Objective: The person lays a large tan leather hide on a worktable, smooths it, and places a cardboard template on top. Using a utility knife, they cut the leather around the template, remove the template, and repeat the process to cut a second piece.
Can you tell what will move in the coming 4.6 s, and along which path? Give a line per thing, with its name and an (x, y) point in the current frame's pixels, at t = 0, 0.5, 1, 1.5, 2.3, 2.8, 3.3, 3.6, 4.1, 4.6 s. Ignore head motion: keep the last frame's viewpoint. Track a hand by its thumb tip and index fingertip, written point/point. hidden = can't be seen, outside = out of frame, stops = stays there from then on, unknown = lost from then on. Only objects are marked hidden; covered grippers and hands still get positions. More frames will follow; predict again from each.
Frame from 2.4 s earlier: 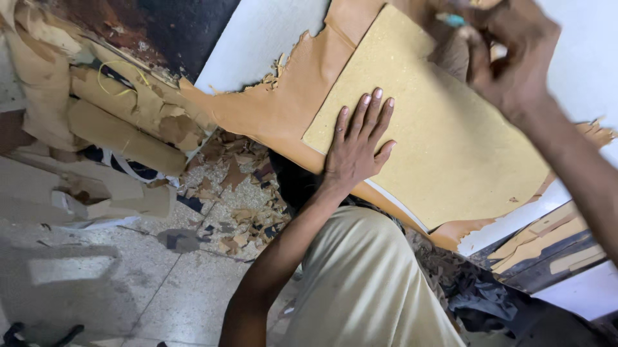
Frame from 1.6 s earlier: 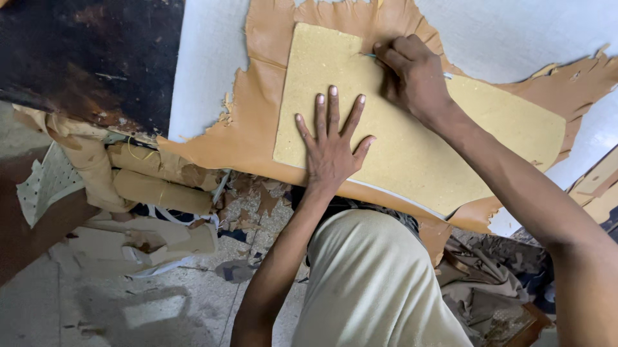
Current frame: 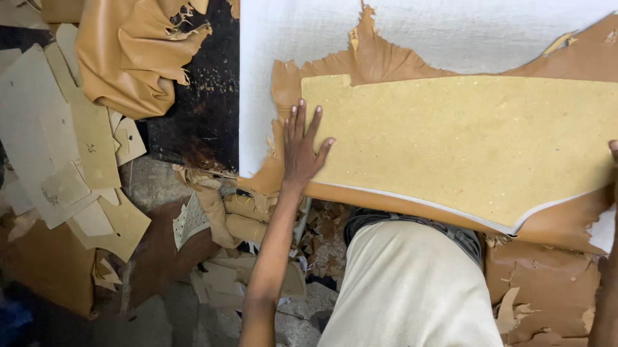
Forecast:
narrow cardboard template: (459, 145) (412, 134) (394, 130) (370, 127) (386, 138) (434, 152) (480, 166) outside outside hidden
teal utility knife: hidden hidden hidden (288, 90) (355, 85) (529, 217) (527, 245) (512, 242) (529, 248) (491, 235)
cut tan leather panel: hidden hidden hidden hidden hidden hidden hidden (447, 173) (477, 178) (397, 156)
left hand: (332, 136)/(318, 106) (320, 143)/(305, 112) (320, 141)/(307, 110) (326, 129)/(309, 107) (325, 129)/(301, 102) (423, 158)/(413, 104) (434, 134)/(432, 112) (459, 1)/(459, 2) (446, 171)/(453, 144) (269, 189)/(278, 179)

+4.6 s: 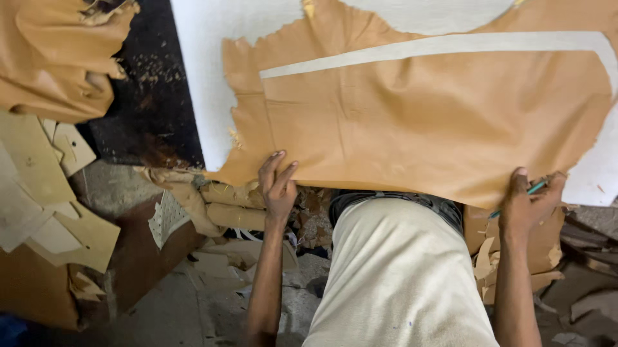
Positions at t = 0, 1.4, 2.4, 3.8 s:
large tan leather hide: (338, 34) (338, 34) (335, 177) (365, 180)
teal utility knife: (531, 190) hidden (328, 110) (598, 172)
cut tan leather panel: (425, 120) outside outside hidden
ragged leather offcut strip: hidden hidden (352, 21) (256, 292)
right hand: (523, 170)/(535, 181) outside (348, 129)/(341, 119) (550, 184)/(583, 185)

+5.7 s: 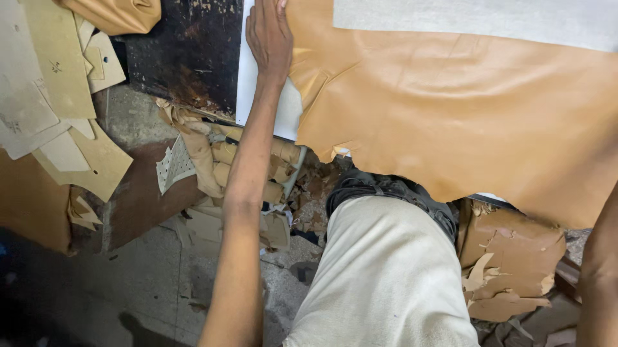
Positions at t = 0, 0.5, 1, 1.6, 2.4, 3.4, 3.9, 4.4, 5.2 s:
large tan leather hide: (454, 106) (434, 119) (433, 113) (431, 121) (415, 108) (418, 109) (417, 113) (435, 116) (446, 103)

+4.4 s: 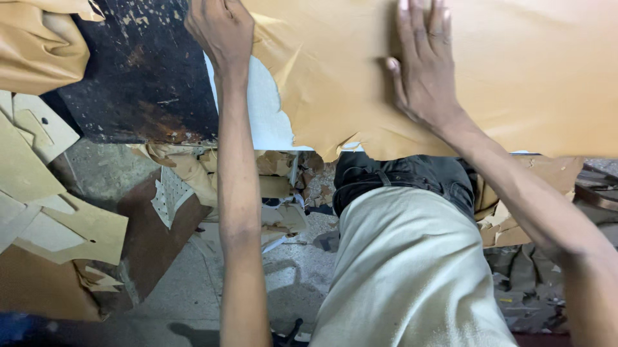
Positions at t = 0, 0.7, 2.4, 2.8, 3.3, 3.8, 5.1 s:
wide scribbled cardboard template: hidden hidden (472, 81) (514, 68) (495, 62) (501, 73) (526, 53)
large tan leather hide: (444, 77) (461, 64) (286, 37) (420, 144) stops
left hand: outside outside (225, 58)/(205, 43) (329, 120)/(323, 100) (333, 120)/(329, 98) (323, 123)/(325, 101) (374, 160)/(380, 149)
right hand: (373, 76)/(379, 27) outside (464, 135)/(459, 128) (504, 153)/(496, 153) outside outside outside

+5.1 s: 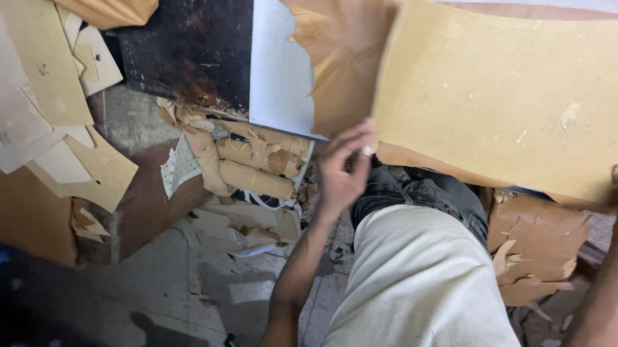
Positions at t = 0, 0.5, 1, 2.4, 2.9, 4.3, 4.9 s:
wide scribbled cardboard template: (507, 96) (475, 96) (482, 111) (490, 138) (493, 138) (497, 121) (498, 124)
large tan leather hide: (348, 77) (348, 77) (348, 77) (429, 163) (432, 166) (457, 162) (457, 164)
left hand: (367, 149)/(373, 138) (330, 120)/(335, 103) (331, 118)/(337, 103) (454, 163)/(453, 167) (448, 175)/(447, 182) (465, 167)/(461, 174) (473, 167)/(476, 177)
right hand: (602, 179)/(607, 177) (613, 177)/(611, 174) (613, 185)/outside (477, 142)/(502, 108) (478, 145)/(501, 114) (466, 130)/(477, 97) (471, 130)/(480, 100)

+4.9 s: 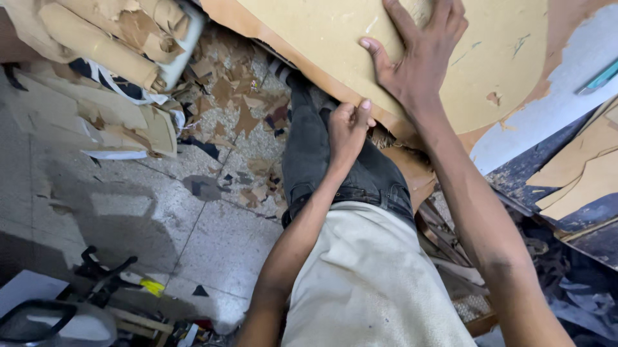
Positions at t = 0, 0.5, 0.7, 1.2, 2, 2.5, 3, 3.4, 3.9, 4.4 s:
wide scribbled cardboard template: (396, 43) (396, 45) (402, 31) (404, 51) (376, 15) (406, 31) (410, 7) (400, 17) (409, 17) (405, 28)
large tan leather hide: (343, 89) (353, 91) (351, 85) (340, 95) (330, 108) outside (350, 113) stops
left hand: (366, 103)/(367, 117) (356, 103)/(360, 119) (358, 101)/(363, 119) (348, 104)/(354, 121) (159, 22)/(167, 21) outside outside outside outside outside
right hand: (368, 45)/(389, 2) (370, 35)/(394, 2) (374, 34)/outside (369, 39)/(392, 6) outside outside (600, 121)/outside (493, 136)/(524, 129) (493, 129)/(521, 124) (497, 167)/(512, 171)

